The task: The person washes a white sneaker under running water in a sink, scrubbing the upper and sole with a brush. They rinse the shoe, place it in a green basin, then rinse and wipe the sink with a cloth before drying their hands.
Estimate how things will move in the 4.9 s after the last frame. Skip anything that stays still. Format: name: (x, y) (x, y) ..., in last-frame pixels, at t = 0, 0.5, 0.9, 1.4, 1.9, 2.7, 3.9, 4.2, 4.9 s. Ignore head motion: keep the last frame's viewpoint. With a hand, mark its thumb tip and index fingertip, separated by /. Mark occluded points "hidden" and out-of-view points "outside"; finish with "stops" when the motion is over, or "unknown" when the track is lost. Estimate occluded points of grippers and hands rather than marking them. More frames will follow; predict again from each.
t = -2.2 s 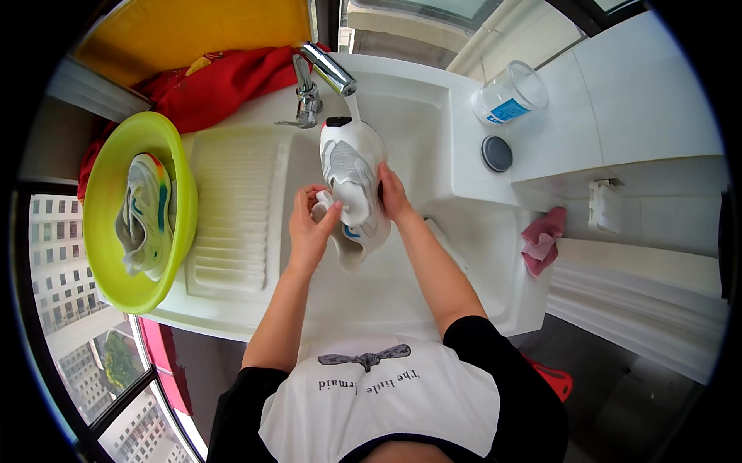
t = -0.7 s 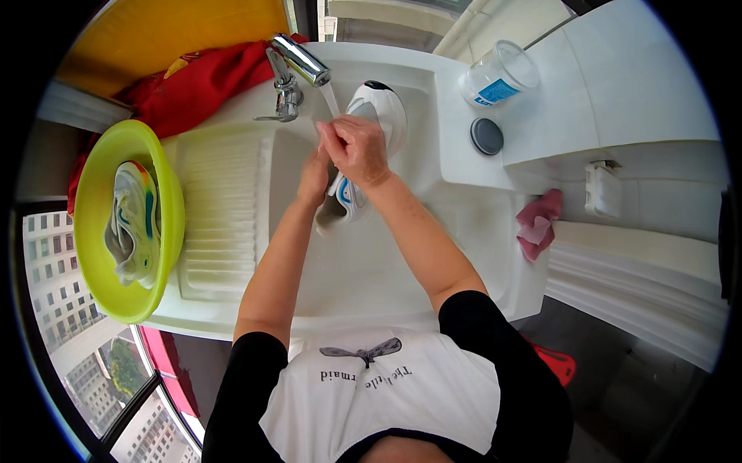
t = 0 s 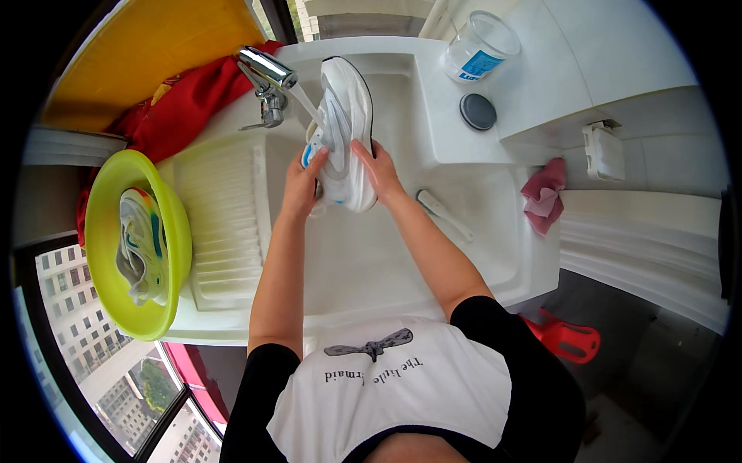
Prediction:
white sneaker with black sole: (343, 135) (347, 128) (364, 125) (370, 121) (368, 135) (383, 158) (404, 186) (414, 186) (409, 179)
left hand: (313, 142)/(326, 141) (318, 120)/(325, 136) (335, 133)/(332, 132) (333, 148)/(330, 143) (235, 125)/(284, 119) (355, 180)/(351, 161) (356, 241)/(364, 232) (382, 239)/(384, 238) (375, 206)/(387, 218)
right hand: (352, 143)/(355, 140) (340, 162)/(369, 137) (364, 143)/(382, 123) (369, 149)/(401, 121) (376, 166)/(405, 134) (392, 184)/(410, 153) (428, 200)/(415, 182) (441, 198)/(429, 175) (421, 206)/(435, 173)

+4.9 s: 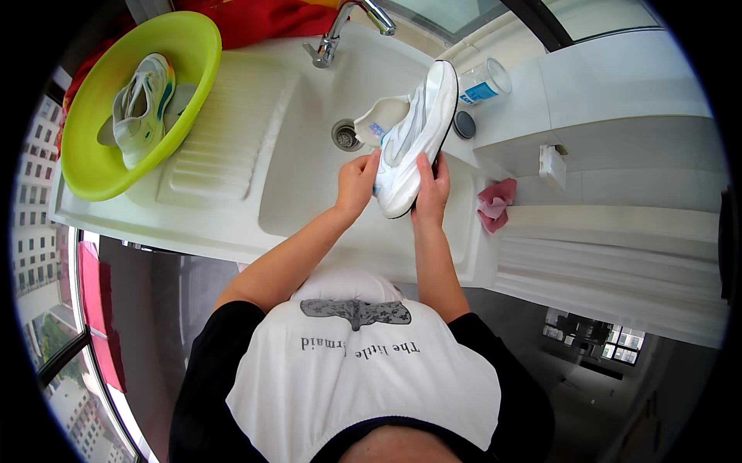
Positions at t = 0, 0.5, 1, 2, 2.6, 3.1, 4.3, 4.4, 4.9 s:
white sneaker with black sole: (414, 139) (403, 146) (380, 152) (379, 148) (157, 66) (133, 82) (164, 75) stops
white scrub brush with dark bristles: (418, 201) (418, 201) (418, 201) (418, 201) (418, 201) (409, 193) (340, 139) (341, 131) (340, 118)
left hand: (378, 152)/(378, 170) (386, 174)/(379, 149) (383, 208)/(385, 204) (347, 175)/(350, 170) (112, 115)/(117, 91) (117, 106)/(128, 94) (289, 43)/(295, 58) (286, 49)/(294, 59) (284, 50)/(296, 60)
right hand: (422, 154)/(431, 144) (412, 167)/(424, 150) (399, 170)/(413, 152) (402, 160)/(406, 151) (311, 166)/(304, 134) (402, 196)/(403, 194) (335, 153)/(330, 163) (336, 144)/(329, 153) (333, 127)/(326, 137)

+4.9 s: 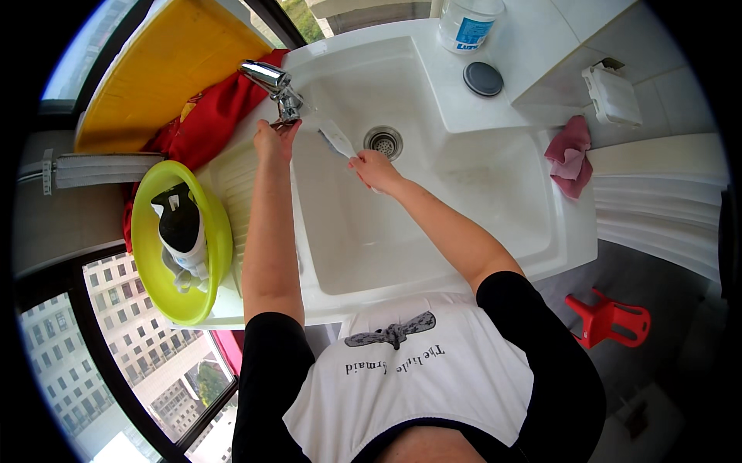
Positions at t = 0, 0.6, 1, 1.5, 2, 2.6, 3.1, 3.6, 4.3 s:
white scrub brush with dark bristles: (349, 153) (347, 149) (346, 144) (349, 130) (341, 128) (338, 139) (327, 132) (320, 149) (332, 146)
left hand: (260, 120)/(280, 118) (260, 121)/(281, 118) (260, 122)/(280, 119) (333, 116)/(330, 113) (312, 108)/(331, 104) (308, 114)/(322, 104) (308, 113)/(317, 101) (322, 132)/(340, 143) (313, 127)/(335, 144)
right hand: (352, 160)/(354, 170) (351, 154)/(353, 163) (346, 154)/(352, 160) (358, 148)/(363, 149) (352, 144)/(353, 147) (335, 127)/(337, 123) (323, 118)/(327, 121) (318, 108)/(313, 118) (334, 113)/(323, 109)

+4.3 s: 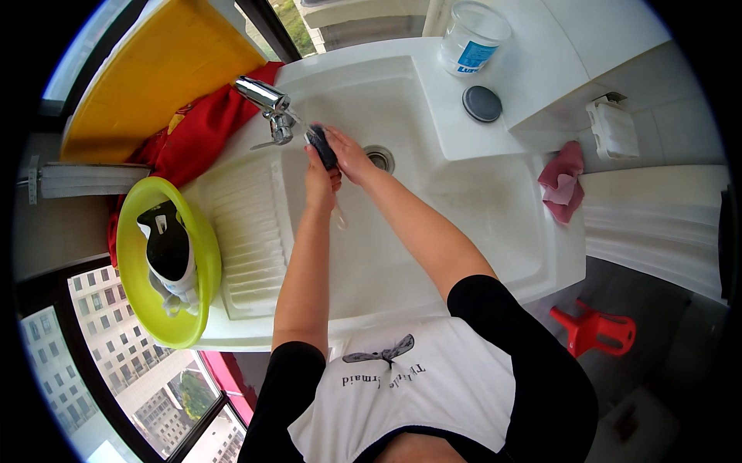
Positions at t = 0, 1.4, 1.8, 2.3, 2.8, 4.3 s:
white scrub brush with dark bristles: (329, 171) (338, 167) (369, 172) (380, 178) (321, 177) (316, 209)
round gray and steel drain stopper: (482, 103) (482, 103) (481, 103) (394, 149) (334, 156) (330, 188)
left hand: (306, 146)/(328, 165) (326, 133)/(331, 142) (377, 152)/(373, 152) (381, 140)/(384, 140) (322, 146)/(323, 150) (315, 182)/(314, 186)
right hand: (328, 132)/(317, 126) (458, 208)/(454, 202) (464, 112)/(478, 92) (391, 169)/(392, 136) (365, 157)/(380, 130) (369, 115)/(374, 78)

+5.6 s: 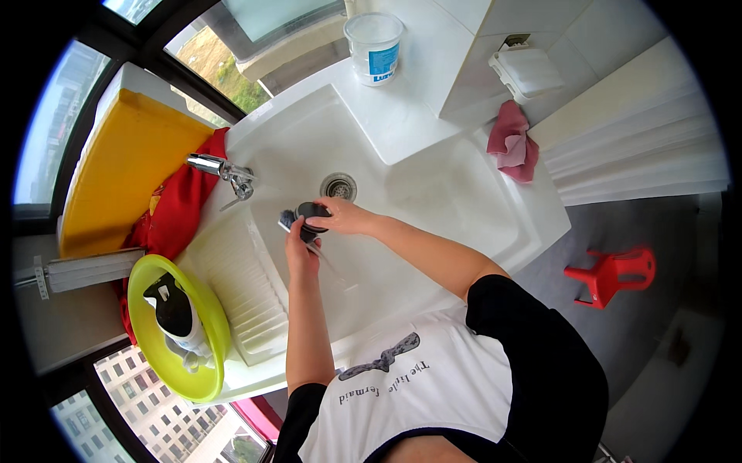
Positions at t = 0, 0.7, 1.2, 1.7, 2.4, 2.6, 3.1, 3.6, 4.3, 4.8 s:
white scrub brush with dark bristles: (311, 244) (357, 210) (358, 188) (421, 105) (414, 102) stops
round gray and steel drain stopper: (313, 214) (340, 168) (380, 103) stops
pink cleaning cloth: (512, 142) (512, 142) (512, 142) (512, 142) (440, 201) (321, 209) (280, 137) (265, 230) (236, 228) (219, 261)
left hand: (298, 219)/(303, 219) (321, 179)/(337, 168) (325, 159)/(346, 147) (363, 173)/(369, 165) (299, 226)/(305, 220) (295, 219)/(301, 214) (272, 253)/(261, 240) (270, 252)/(260, 241) (246, 343)/(232, 338) (236, 346)/(227, 339)
right hand: (312, 228)/(316, 206) (351, 175)/(359, 177) (384, 141)/(398, 118) (428, 129)/(433, 111) (434, 189)/(435, 183) (330, 182)/(327, 187) (274, 155)/(263, 148) (253, 213)/(256, 204) (234, 246)/(224, 237) (229, 287)/(216, 278)

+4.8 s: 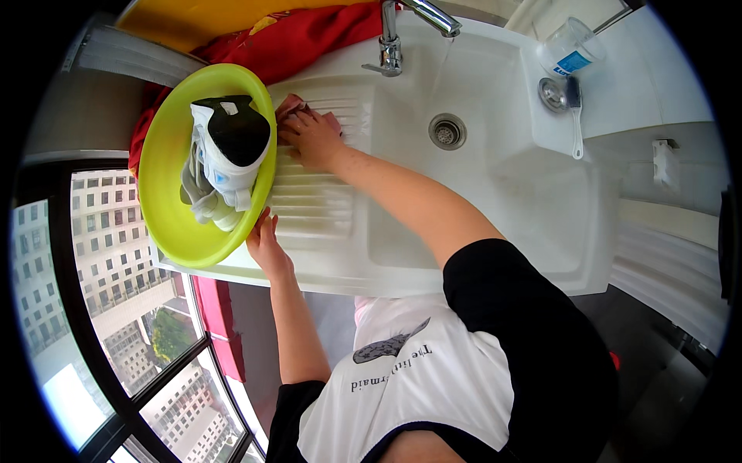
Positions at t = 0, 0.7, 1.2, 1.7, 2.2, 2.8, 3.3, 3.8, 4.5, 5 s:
pink cleaning cloth: (301, 118) (327, 104) (350, 187) (291, 212) (421, 242) (405, 195) (432, 55) (425, 98) (445, 103) (451, 107)
left hand: (265, 217)/(256, 205) (301, 218)/(299, 205) (287, 260)/(283, 250) (287, 283)/(284, 272) (298, 253)/(297, 244) (355, 160)/(354, 148) (390, 107)/(389, 96) (378, 126)/(383, 110) (380, 126)/(386, 109) unknown
right hand: (290, 151)/(281, 134) (319, 116)/(313, 104) (353, 198)/(347, 195) (283, 257)/(273, 243) (409, 234)/(401, 233) (393, 170)/(389, 154) (426, 50)/(435, 40) (421, 98)/(419, 90) (438, 106)/(443, 98) (456, 108)/(461, 102)

